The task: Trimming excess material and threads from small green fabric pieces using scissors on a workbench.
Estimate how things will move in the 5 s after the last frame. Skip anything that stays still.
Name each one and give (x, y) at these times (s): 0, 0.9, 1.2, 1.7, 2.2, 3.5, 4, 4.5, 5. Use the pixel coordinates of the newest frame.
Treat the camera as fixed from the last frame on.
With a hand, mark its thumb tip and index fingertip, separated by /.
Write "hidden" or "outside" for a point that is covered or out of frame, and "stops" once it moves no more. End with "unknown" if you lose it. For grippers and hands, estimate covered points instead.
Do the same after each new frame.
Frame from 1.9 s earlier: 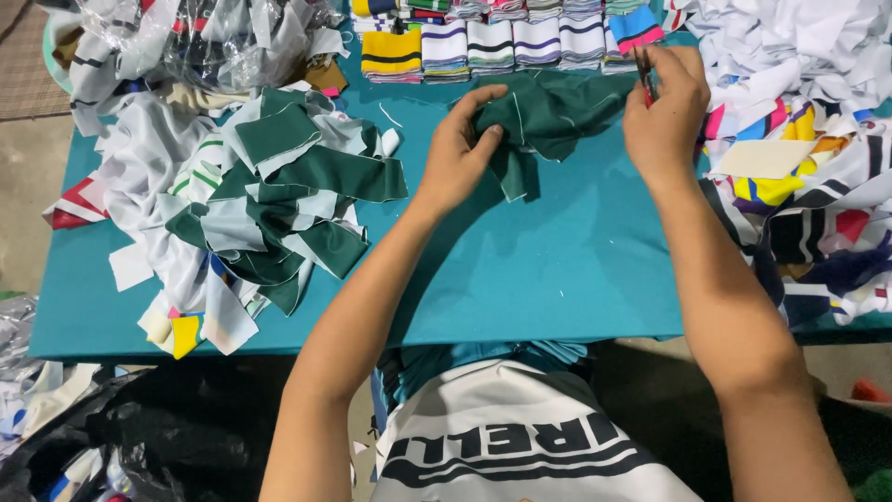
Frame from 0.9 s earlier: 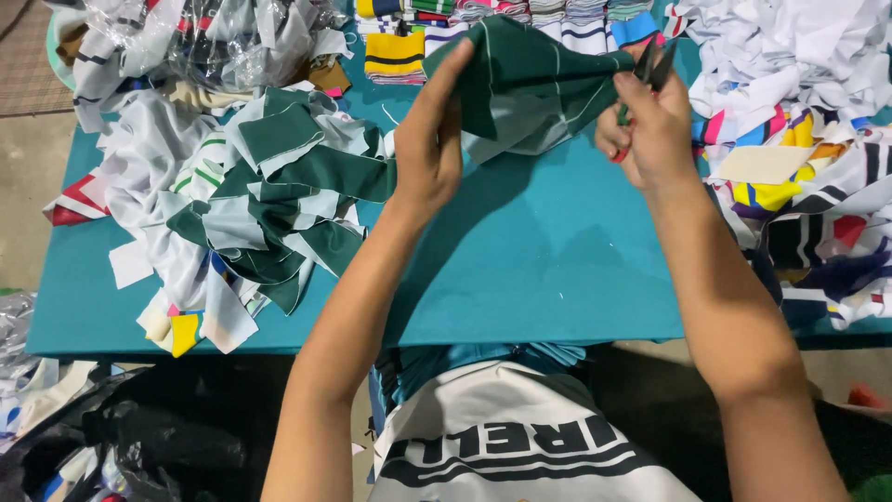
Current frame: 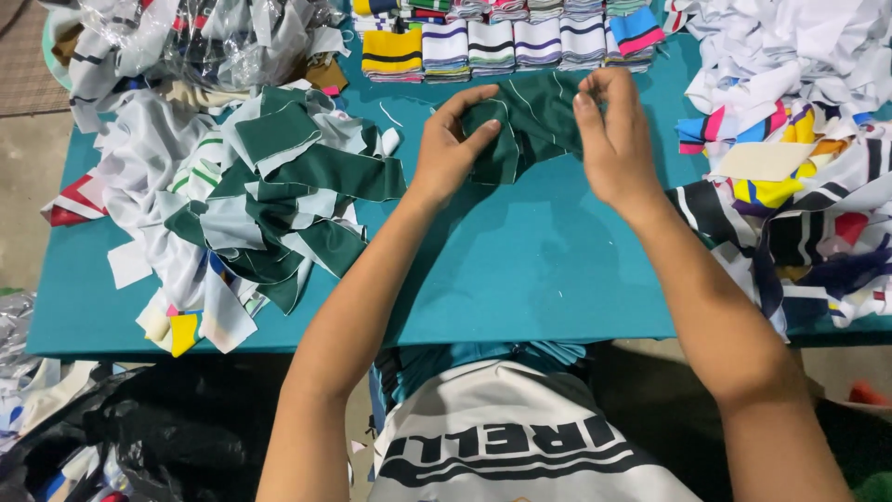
red-handled thread snips: (613, 115) (550, 162) (549, 167) (552, 166) stops
left hand: (496, 122)/(495, 90) (519, 139)/(516, 79) (520, 138)/(512, 79) (524, 143)/(517, 80) (531, 147)/(523, 82) (536, 156)/(522, 77) (535, 157)/(522, 78) (537, 160)/(528, 79) (537, 164)/(528, 82)
right hand: (583, 97)/(583, 93) (546, 123)/(532, 139) (539, 129)/(531, 143) (542, 126)/(539, 142) (544, 124)/(540, 140) stops

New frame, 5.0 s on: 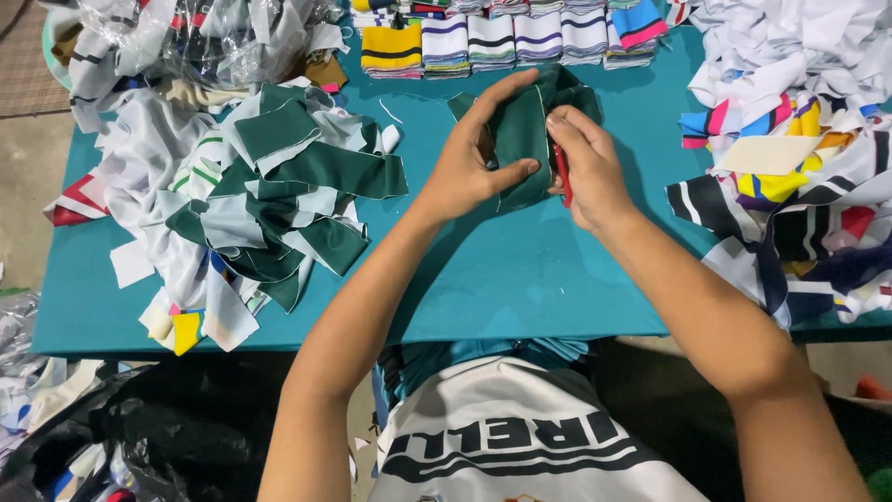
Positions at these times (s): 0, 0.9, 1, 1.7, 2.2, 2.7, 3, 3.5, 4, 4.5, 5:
green fabric with white stitching: (530, 131) (532, 133) (532, 133) (532, 133) (531, 133) (532, 135) (532, 135) (528, 117) (517, 109) (526, 108) (525, 111)
red-handled thread snips: (559, 162) (561, 159) (561, 159) (561, 159) (562, 159) (565, 162) (564, 160) (577, 135) (618, 96) (546, 130) (539, 150)
left hand: (538, 160)/(529, 77) (538, 163)/(535, 79) (539, 163)/(533, 77) (539, 163)/(532, 77) (540, 166)/(533, 76) (537, 170)/(537, 79) (537, 171)/(536, 80) (475, 95)/(492, 72) (477, 102)/(481, 63) (492, 122)/(490, 87) (504, 124)/(502, 69)
right hand: (550, 117)/(546, 135) (552, 116)/(551, 136) (552, 117)/(552, 136) (551, 116)/(550, 136) (553, 115)/(554, 136) (555, 116)/(556, 138) (556, 114)/(555, 130) (541, 148)/(560, 122) (604, 82)/(595, 63) (542, 136)/(524, 126) (535, 125)/(533, 148)

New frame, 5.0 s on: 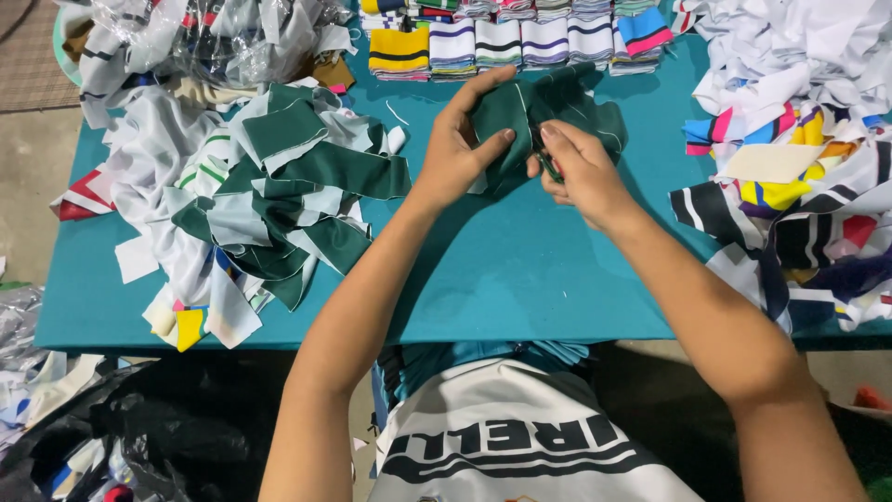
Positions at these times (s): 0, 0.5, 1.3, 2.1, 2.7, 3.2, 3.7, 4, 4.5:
green fabric with white stitching: (532, 116) (532, 123) (530, 126) (532, 135) (532, 138) (533, 139) (533, 142) (527, 138) (512, 114)
red-handled thread snips: (545, 155) (552, 157) (551, 157) (559, 156) (560, 157) (561, 157) (563, 156) (558, 139) (618, 107)
left hand: (511, 128)/(510, 74) (525, 140)/(522, 78) (526, 138)/(517, 70) (538, 155)/(532, 80) (537, 159)/(533, 80) (538, 162)/(533, 81) (539, 168)/(536, 83) (530, 146)/(525, 75) (466, 94)/(466, 51)
right hand: (542, 130)/(539, 153) (548, 126)/(541, 144) (550, 128)/(539, 144) (554, 122)/(551, 148) (555, 122)/(551, 148) (556, 121)/(552, 148) (556, 119)/(556, 150) (560, 116)/(546, 135) (601, 94)/(596, 84)

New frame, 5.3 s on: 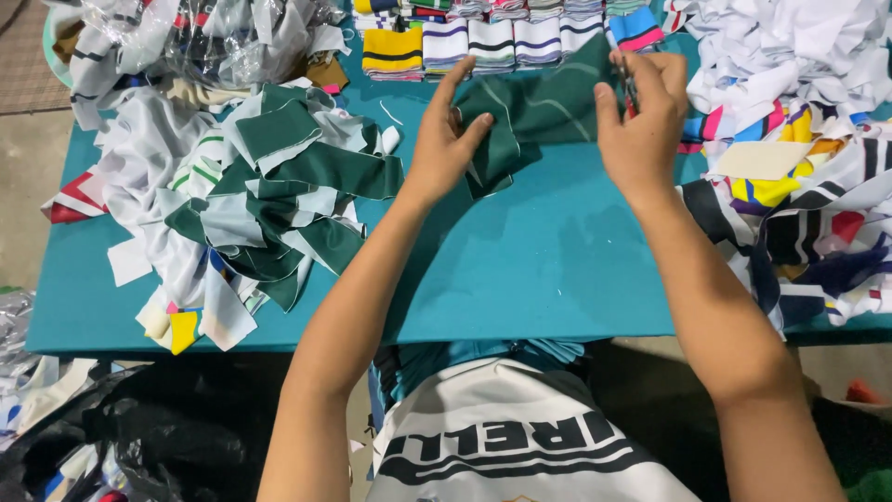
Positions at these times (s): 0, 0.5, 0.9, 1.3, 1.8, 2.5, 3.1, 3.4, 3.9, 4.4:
green fabric with white stitching: (537, 112) (542, 113) (537, 114) (538, 115) (540, 116) (540, 119) (535, 126) (535, 127) (536, 129) (522, 125)
red-handled thread snips: (626, 84) (537, 163) (543, 156) (542, 153) (547, 154) (551, 153) (554, 154) (553, 154) (552, 151) (602, 122)
left hand: (488, 114)/(471, 58) (498, 126)/(481, 61) (511, 137)/(501, 67) (515, 137)/(502, 67) (521, 145)/(507, 70) (525, 149)/(512, 72) (529, 157)/(520, 76) (530, 159)/(522, 77) (530, 163)/(526, 80) (454, 94)/(469, 79)
right hand: (604, 86)/(615, 57) (534, 134)/(525, 176) (542, 125)/(534, 155) (542, 125)/(537, 153) (544, 124)/(541, 153) (547, 121)/(547, 155) (550, 119)/(552, 153) (550, 119)/(553, 154) (550, 118)/(554, 155) (563, 136)/(591, 104)

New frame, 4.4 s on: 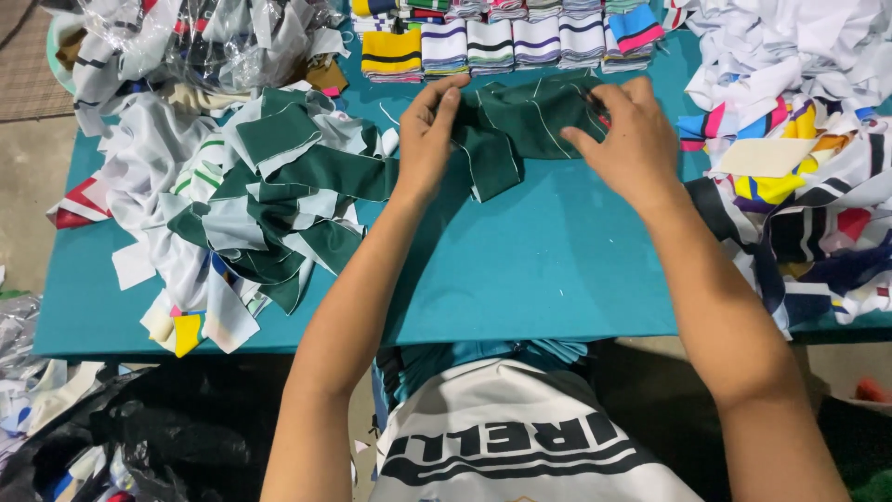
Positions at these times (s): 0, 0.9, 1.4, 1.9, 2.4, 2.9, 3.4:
green fabric with white stitching: (523, 123) (527, 117) (516, 92) (537, 107) (531, 125) (548, 131) (540, 131)
red-handled thread snips: (604, 119) (618, 104) (669, 81) (655, 85) (649, 101) (666, 112) (650, 96)
left hand: (453, 93)/(468, 78) (466, 107)/(481, 79) (462, 131)/(486, 107) (459, 100)/(463, 57) (479, 119)/(483, 75) (502, 140)/(512, 97) (485, 111)/(494, 72)
right hand: (564, 133)/(593, 100) (590, 106)/(592, 101) (653, 73)/(650, 63) (649, 65)/(646, 56) (620, 84)/(635, 92) (650, 97)/(648, 99) (635, 73)/(643, 53)

